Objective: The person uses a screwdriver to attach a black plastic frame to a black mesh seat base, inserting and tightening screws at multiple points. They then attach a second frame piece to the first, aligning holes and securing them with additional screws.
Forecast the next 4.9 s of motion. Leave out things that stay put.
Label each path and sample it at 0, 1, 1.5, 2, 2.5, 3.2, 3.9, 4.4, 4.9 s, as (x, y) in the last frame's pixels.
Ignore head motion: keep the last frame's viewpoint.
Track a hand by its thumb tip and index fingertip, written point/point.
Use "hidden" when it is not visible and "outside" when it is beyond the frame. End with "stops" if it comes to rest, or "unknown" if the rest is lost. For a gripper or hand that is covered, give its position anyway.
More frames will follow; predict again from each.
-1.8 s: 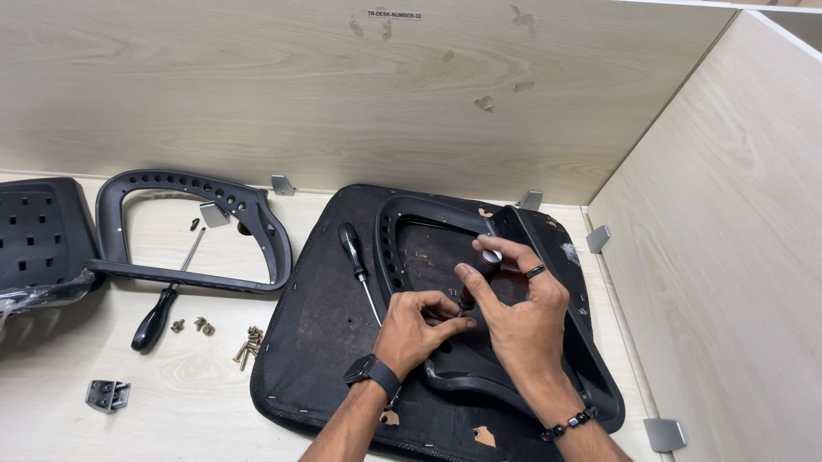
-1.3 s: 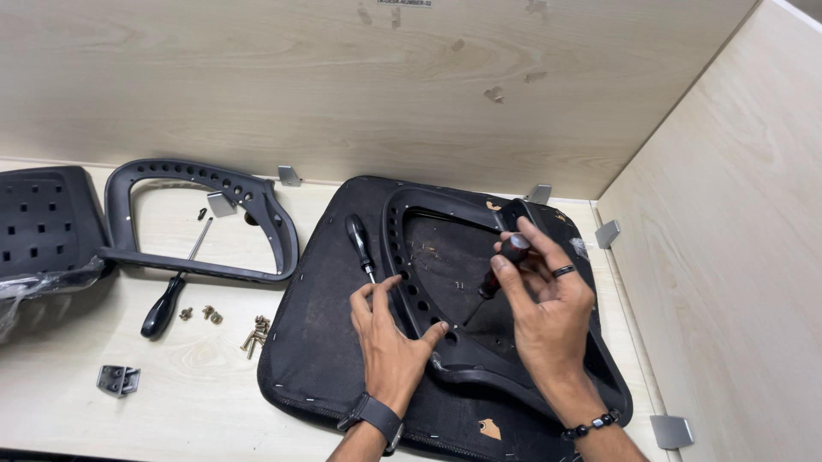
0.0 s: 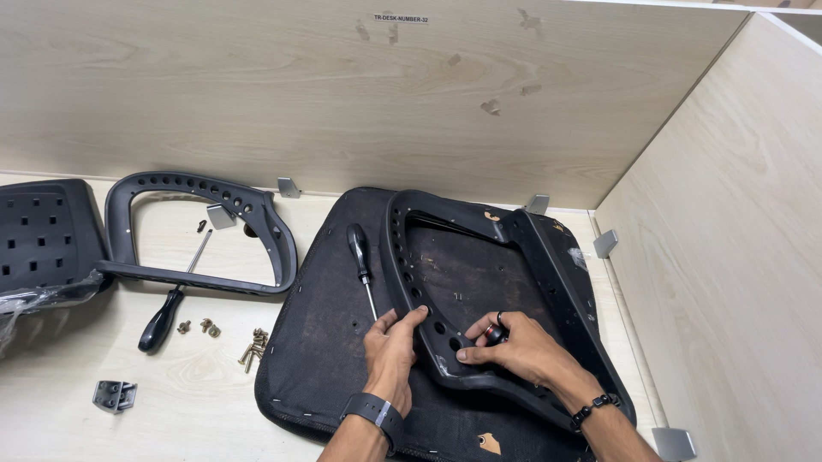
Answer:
red and black screwdriver: (493, 335) (597, 335) (585, 330) (577, 335) (571, 342) (572, 360) (564, 348) stops
left hand: (421, 315)/(393, 320) (414, 309)/(382, 303) (420, 325)/(383, 304) (498, 341)/(503, 328) (492, 358)/(525, 360) (492, 365)/(509, 366) stops
right hand: (462, 359)/(474, 344) (592, 266)/(587, 274) (608, 282)/(615, 284) (592, 294)/(598, 293) (595, 304)/(596, 302) (563, 360)/(593, 308) (567, 344)/(592, 310) (573, 330)/(594, 309) (577, 323)/(589, 298)

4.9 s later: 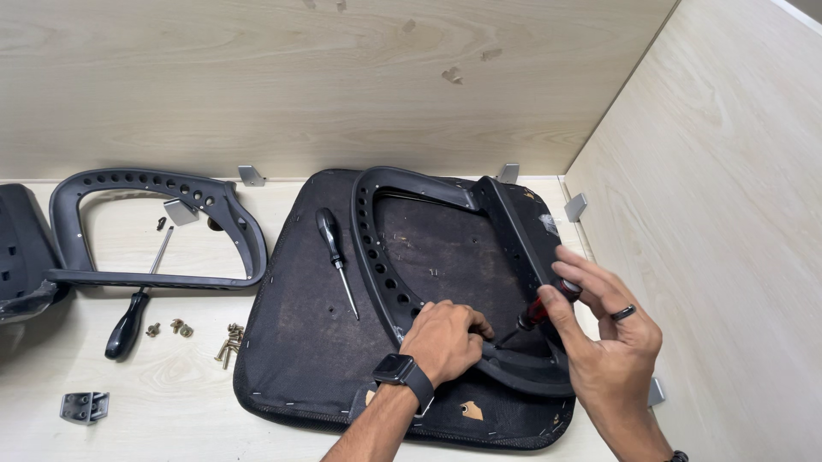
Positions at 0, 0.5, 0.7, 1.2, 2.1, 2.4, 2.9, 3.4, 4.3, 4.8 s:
red and black screwdriver: (538, 312) (537, 310) (532, 315) (528, 321) (537, 313) (537, 307) (528, 313) (535, 308) (537, 315) (601, 320)
left hand: (471, 340)/(484, 338) (473, 340)/(484, 337) (473, 341)/(482, 338) (477, 338)/(486, 335) (471, 338)/(483, 334) (473, 340)/(483, 337) (472, 342)/(484, 337) (474, 339)/(485, 336) (476, 342)/(482, 341) (504, 405)/(481, 342)
right hand: (548, 292)/(558, 266) (558, 296)/(552, 266) (537, 297)/(548, 274) (540, 309)/(537, 280) (551, 296)/(564, 273) (562, 288)/(555, 263) (555, 303)/(539, 270) (554, 303)/(555, 268) (557, 310)/(560, 280) (630, 315)/(638, 283)

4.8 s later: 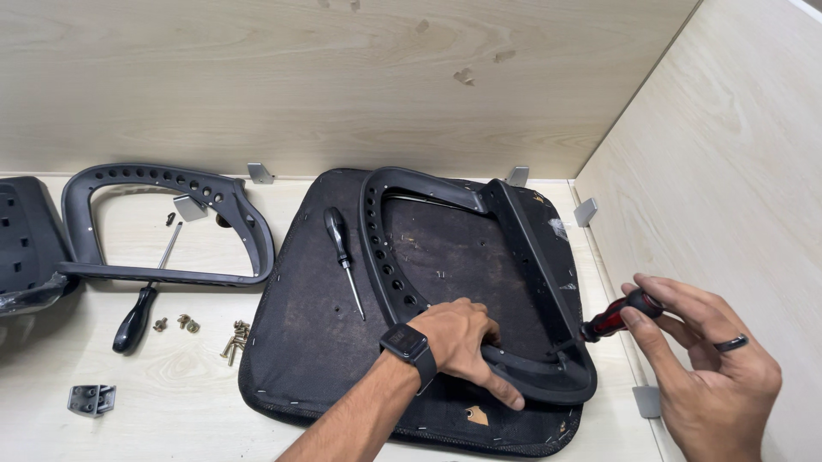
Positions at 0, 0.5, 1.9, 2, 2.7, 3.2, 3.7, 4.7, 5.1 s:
red and black screwdriver: (606, 322) (617, 339) (628, 345) (631, 345) (611, 339) (587, 328) (577, 319) (579, 311) (580, 320)
black plastic armrest frame: (469, 281) (466, 277) (467, 277) (467, 277) (449, 256) (441, 256) (441, 254) (443, 252) (440, 247)
left hand: (506, 406)/(483, 342) (502, 403)/(488, 346) (506, 401)/(492, 344) (506, 401)/(492, 344) (466, 365)/(470, 313) (459, 365)/(458, 317) (461, 365)/(458, 317) stops
right hand: (636, 318)/(645, 285) (646, 337)/(654, 309) (667, 339)/(683, 322) (670, 342)/(685, 322) (638, 342)/(661, 319) (611, 328)/(631, 311) (598, 317)/(612, 292) (598, 305)/(603, 280) (586, 316)/(600, 288)

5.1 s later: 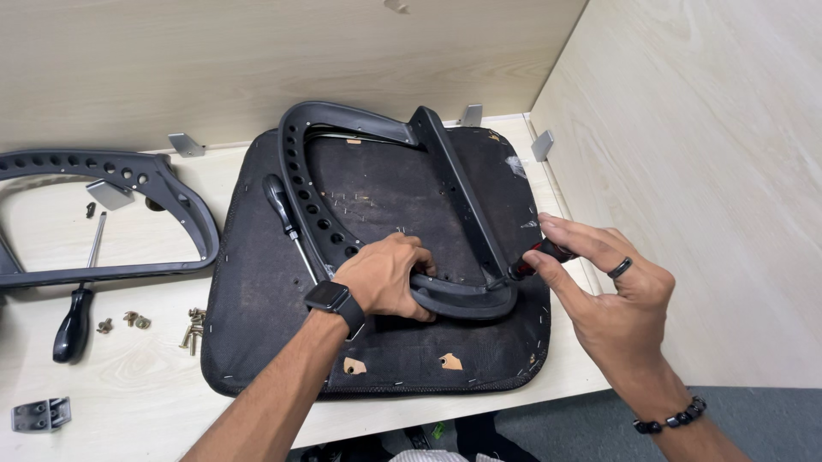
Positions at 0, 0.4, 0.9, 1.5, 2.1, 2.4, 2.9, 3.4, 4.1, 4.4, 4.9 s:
red and black screwdriver: (528, 264) (523, 262) (520, 249) (523, 256) (518, 267) (516, 275) (506, 268) (508, 264) (511, 258) (511, 261) (511, 267)
left hand: (427, 320)/(422, 274) (482, 295)/(479, 271) (502, 284)/(495, 277) (502, 293)/(491, 283) (476, 331)/(439, 286) (470, 343)/(440, 288) (471, 339)/(440, 289) (477, 337)/(441, 286) (460, 285)/(431, 284) (456, 285)/(432, 280) (454, 284)/(437, 279)
right hand: (534, 259)/(545, 230) (540, 257)/(541, 225) (522, 242)/(548, 217) (530, 261)/(541, 246) (524, 287)/(556, 277) (518, 292)/(545, 277) (502, 277)/(526, 266) (507, 277)/(545, 283) (521, 272)/(553, 281) (511, 277)/(552, 264) (511, 278)/(552, 259)

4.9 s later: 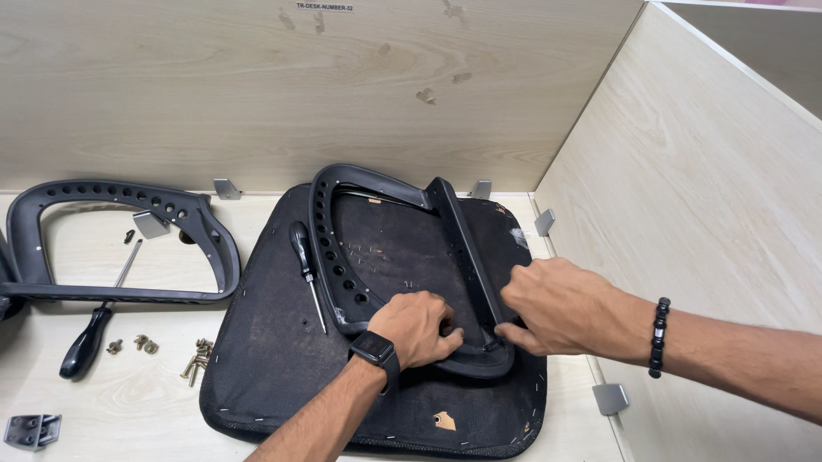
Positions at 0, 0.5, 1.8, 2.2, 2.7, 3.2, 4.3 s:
red and black screwdriver: (514, 322) (513, 328) (527, 313) (541, 318) (564, 315) (548, 291) (513, 308)
left hand: (458, 334)/(442, 328) (455, 333)/(442, 328) (450, 339)/(446, 325) (438, 380)/(446, 332) (444, 374)/(450, 328) (447, 369)/(450, 324) (449, 376)/(442, 349)
right hand: (513, 333)/(552, 318) (523, 328)/(512, 324) (527, 330)/(546, 323) (542, 346)/(528, 332) (556, 334)/(558, 314) (519, 325)/(547, 332) (490, 345)/(503, 342)

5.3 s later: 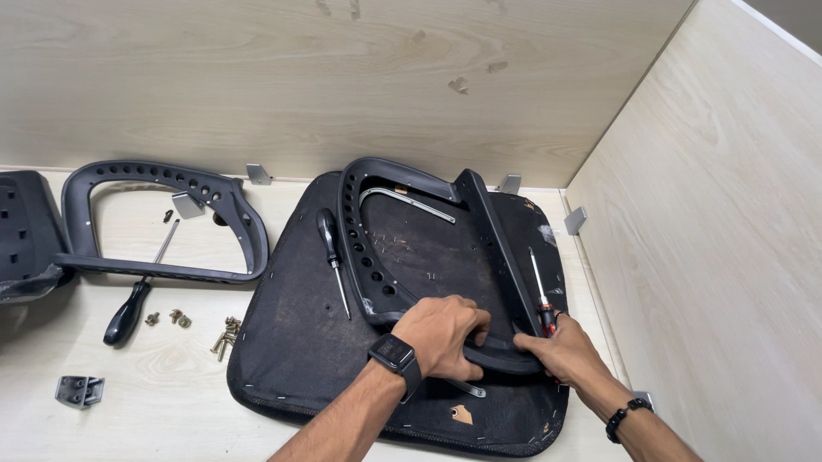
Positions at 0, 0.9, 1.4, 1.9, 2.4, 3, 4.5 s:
red and black screwdriver: (545, 305) (572, 292) (588, 291) (589, 316) (590, 337) (554, 332) (556, 342)
black plastic armrest frame: (435, 263) (443, 252) (453, 248) (454, 264) (455, 275) (438, 269) (445, 269)
curved silver metal strip: (381, 191) (381, 190) (362, 297) (397, 197) (396, 194) (394, 191) hidden
left hand: (471, 371)/(469, 339) (450, 387)/(454, 354) (444, 377)/(442, 369) (438, 355)/(452, 346) (428, 358)/(423, 347) (398, 301)/(395, 328) (422, 307)/(434, 326)
right hand: (516, 342)/(539, 340) (537, 310)/(557, 318) (559, 303)/(566, 322) (559, 326)/(568, 344) (558, 347)/(565, 362) (516, 346)/(525, 349) (502, 378)/(529, 365)

